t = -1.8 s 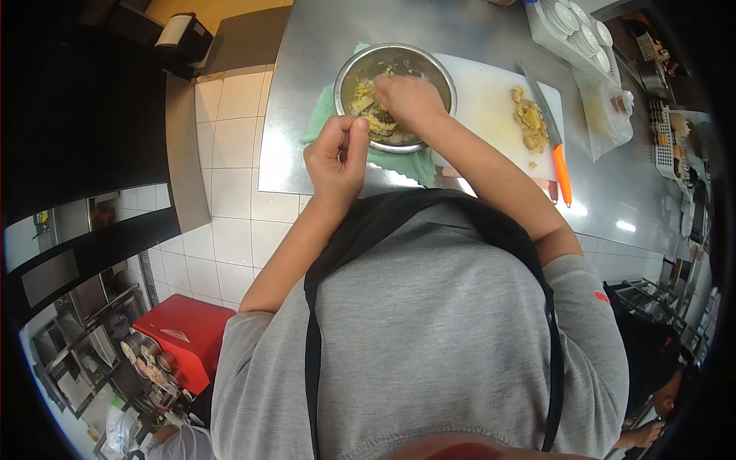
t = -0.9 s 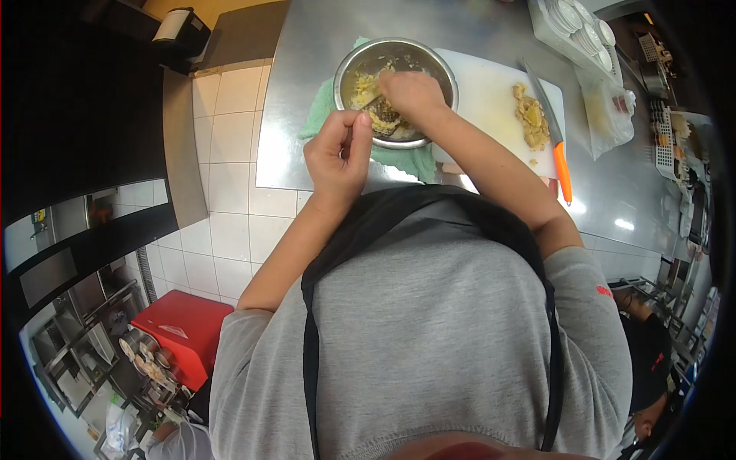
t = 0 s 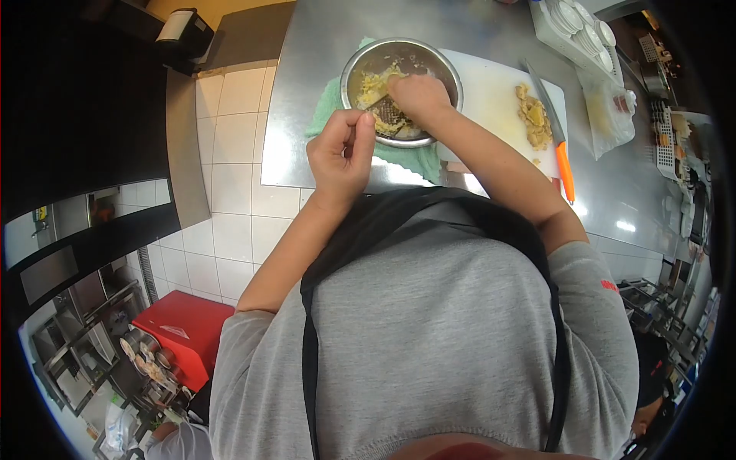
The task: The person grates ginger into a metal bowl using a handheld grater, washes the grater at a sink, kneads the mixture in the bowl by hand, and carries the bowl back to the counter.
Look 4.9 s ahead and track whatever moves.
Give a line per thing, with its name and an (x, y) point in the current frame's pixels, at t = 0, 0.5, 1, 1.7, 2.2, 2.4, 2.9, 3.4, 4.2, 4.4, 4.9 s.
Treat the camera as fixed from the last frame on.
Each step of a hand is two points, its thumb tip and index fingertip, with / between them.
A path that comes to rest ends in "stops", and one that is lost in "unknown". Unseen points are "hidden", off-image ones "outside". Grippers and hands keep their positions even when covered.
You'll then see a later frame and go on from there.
handheld metal grater: (385, 113) (367, 110) (386, 110) (395, 106) (386, 118) (393, 109) (386, 116) (388, 110) (393, 101) stops
left hand: (368, 119)/(368, 126) (366, 123)/(366, 130) (382, 129)/(380, 132) (343, 120)/(378, 127) (344, 121)/(375, 130) (343, 119)/(371, 129) (342, 119)/(370, 125) (343, 120)/(368, 129) (343, 114)/(369, 122) (336, 111)/(364, 114) (346, 118)/(369, 125)

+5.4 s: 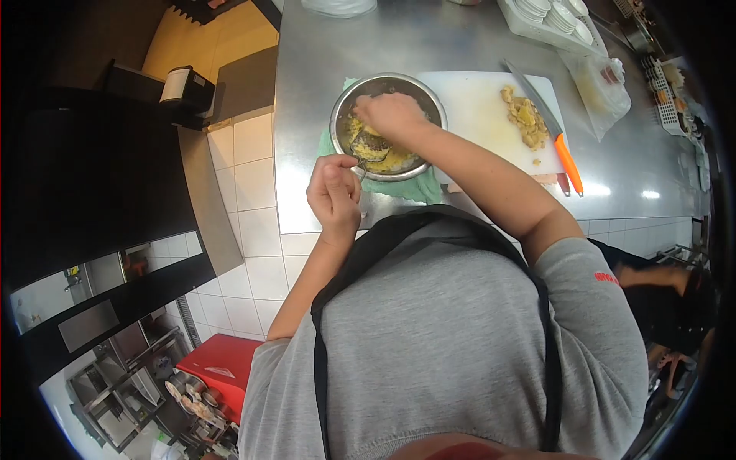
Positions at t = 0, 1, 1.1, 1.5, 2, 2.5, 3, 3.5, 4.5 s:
handheld metal grater: (370, 146) (376, 136) (364, 132) (372, 126) (367, 119) (386, 126) (373, 124) (353, 119) (326, 104)
peeled ginger piece: hidden (405, 85) (422, 87) (405, 110) (399, 115) (468, 100) (514, 103) (498, 99) (498, 99)
grated yellow ginger mixture: (384, 159) (384, 159) (384, 159) (384, 159) (384, 159) (384, 159) (384, 159) (384, 159) (371, 144)
left hand: (327, 165)/(355, 165) (280, 129)/(312, 127) (267, 119)/(295, 115) (291, 107)/(291, 102) (308, 112)/(294, 94) (341, 110)/(343, 98) (291, 103)/(304, 91) (255, 105)/(265, 92) (233, 120)/(245, 104)
right hand: (359, 113)/(369, 112) (398, 67)/(403, 79) (422, 62)/(420, 84) (410, 83)/(404, 105) (407, 137)/(405, 117) (478, 117)/(485, 97) (512, 110)/(519, 94) (399, 162)/(393, 151) (378, 163)/(363, 144)

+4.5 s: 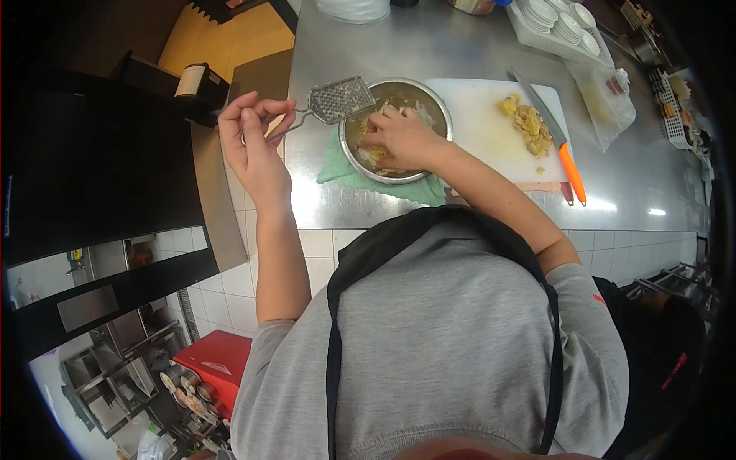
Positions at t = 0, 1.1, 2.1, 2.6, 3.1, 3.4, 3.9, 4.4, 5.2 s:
handheld metal grater: (335, 101) hidden (513, 122) (507, 132) stops
grated yellow ginger mixture: (377, 145) (393, 139) (393, 139) (393, 139) (391, 138) (393, 138) (384, 133) (386, 133) (388, 139)
left hand: (247, 110)/(258, 97) (329, 110)/(317, 89) (343, 143)/(334, 131) (348, 139)/(345, 133) (347, 136)/(346, 132) (349, 136)/(348, 131) (350, 134)/(346, 127) (351, 138)/(346, 128) (352, 141)/(348, 134)
right hand: (383, 163)/(370, 144) (419, 111)/(410, 98) (576, 124)/(576, 125) (404, 137)/(403, 116) (411, 142)/(406, 145) (421, 155)/(405, 142) (397, 156)/(389, 147) (394, 159)/(394, 157) (397, 142)/(388, 131)

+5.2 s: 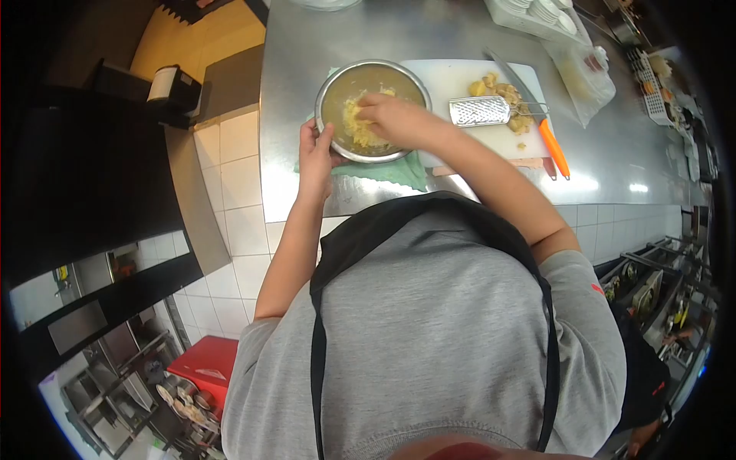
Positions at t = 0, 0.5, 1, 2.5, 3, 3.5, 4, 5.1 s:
round steel mixing bowl: (373, 110) (375, 112) (375, 114) (198, 399) (173, 401) (136, 389) (99, 362) (80, 329)
handheld metal grater: (485, 110) (485, 110) (486, 111) (173, 360) (133, 387) (92, 364) (70, 319) (63, 289)
grated yellow ginger mixture: (365, 122) (367, 122) (370, 119) (204, 384) (179, 392) (142, 381) (103, 356) (83, 326)
chrome tap handle: hidden hidden hidden hidden hidden hidden (57, 340) (58, 287)
left hand: (329, 125)/(324, 120) (340, 130)/(336, 122) (345, 143)/(329, 131) (213, 407)/(210, 404) (184, 408)/(185, 409) (145, 395)/(145, 394) (106, 368)/(107, 369) (80, 335)/(84, 338)
right hand: (375, 123)/(365, 113) (371, 124)/(363, 114) (520, 118)/(513, 102) (177, 369)/(175, 364) (136, 390)/(135, 387) (97, 370)/(97, 367) (72, 325)/(72, 322) (59, 288)/(58, 286)

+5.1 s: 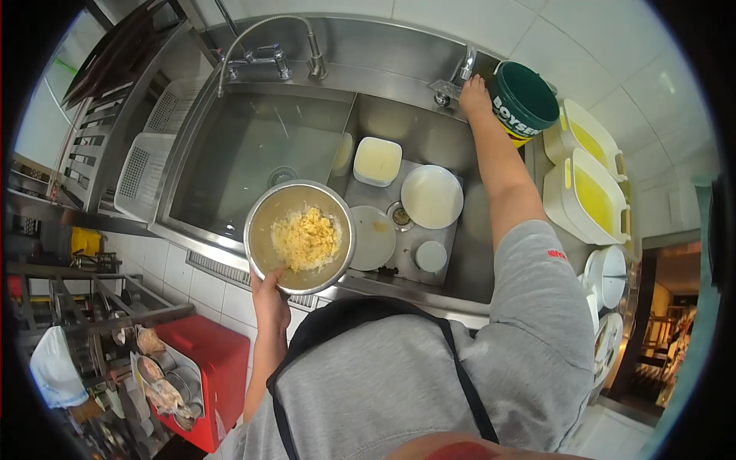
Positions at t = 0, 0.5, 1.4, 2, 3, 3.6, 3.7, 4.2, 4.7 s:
round steel mixing bowl: (300, 237) (327, 212) (316, 214) (314, 218) (318, 219) (319, 219) (318, 219) (322, 215) (323, 228)
handheld metal grater: (449, 90) (416, 143) (413, 192) (419, 187) (418, 201) (400, 96) (401, 91) (394, 92) (394, 92)
grated yellow ginger mixture: (306, 238) (332, 213) (321, 217) (320, 221) (323, 223) (321, 222) (322, 222) (324, 219) (315, 236)
chrome tap handle: (471, 86) (464, 108) (464, 108) (464, 108) (464, 108) (464, 108) (464, 108) (459, 108) (449, 102)
left hand: (278, 269)/(263, 249) (303, 242)/(287, 220) (297, 242)/(280, 224) (295, 244)/(279, 228) (297, 243)/(285, 225) (300, 242)/(285, 225) (299, 243)/(285, 225) (301, 239)/(285, 219) (296, 238)/(290, 221)
right hand: (465, 91)/(471, 80) (436, 157)/(436, 144) (420, 187)/(416, 182) (443, 153)/(426, 165) (418, 190)/(418, 186) (401, 94)/(414, 93) (405, 99)/(420, 99) (467, 99)/(462, 96) (310, 228)/(311, 214)

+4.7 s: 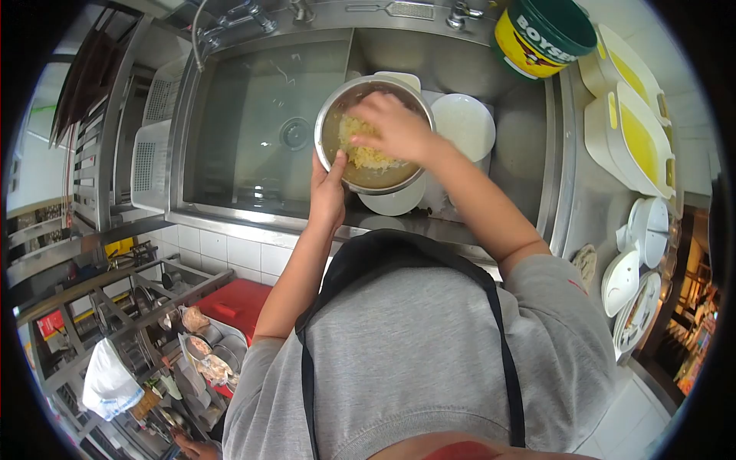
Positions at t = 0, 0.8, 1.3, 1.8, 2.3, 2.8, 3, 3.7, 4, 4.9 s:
round steel mixing bowl: (375, 135) (415, 133) (425, 120) (428, 111) (443, 102) (449, 100) (439, 95) (444, 93) (440, 93) (448, 94)
grated yellow ginger mixture: (367, 144) (407, 163) (418, 132) (423, 122) (430, 123) (437, 124) (442, 111) (441, 99) (436, 104) (436, 105)
left hand: (343, 150)/(331, 134) (389, 144)/(376, 128) (398, 134)/(385, 119) (403, 123)/(386, 109) (417, 112)/(400, 99) (420, 109)/(403, 93) (416, 106)/(398, 92) (422, 107)/(402, 91) (418, 108)/(397, 91) (423, 107)/(408, 91)
right hand: (360, 133)/(357, 119) (399, 142)/(399, 123) (428, 140)/(421, 129) (443, 138)/(431, 131) (438, 120)/(424, 114) (446, 127)/(428, 117) (468, 116)/(451, 112) (457, 112)/(447, 89) (452, 118)/(440, 91) (440, 108)/(434, 93)

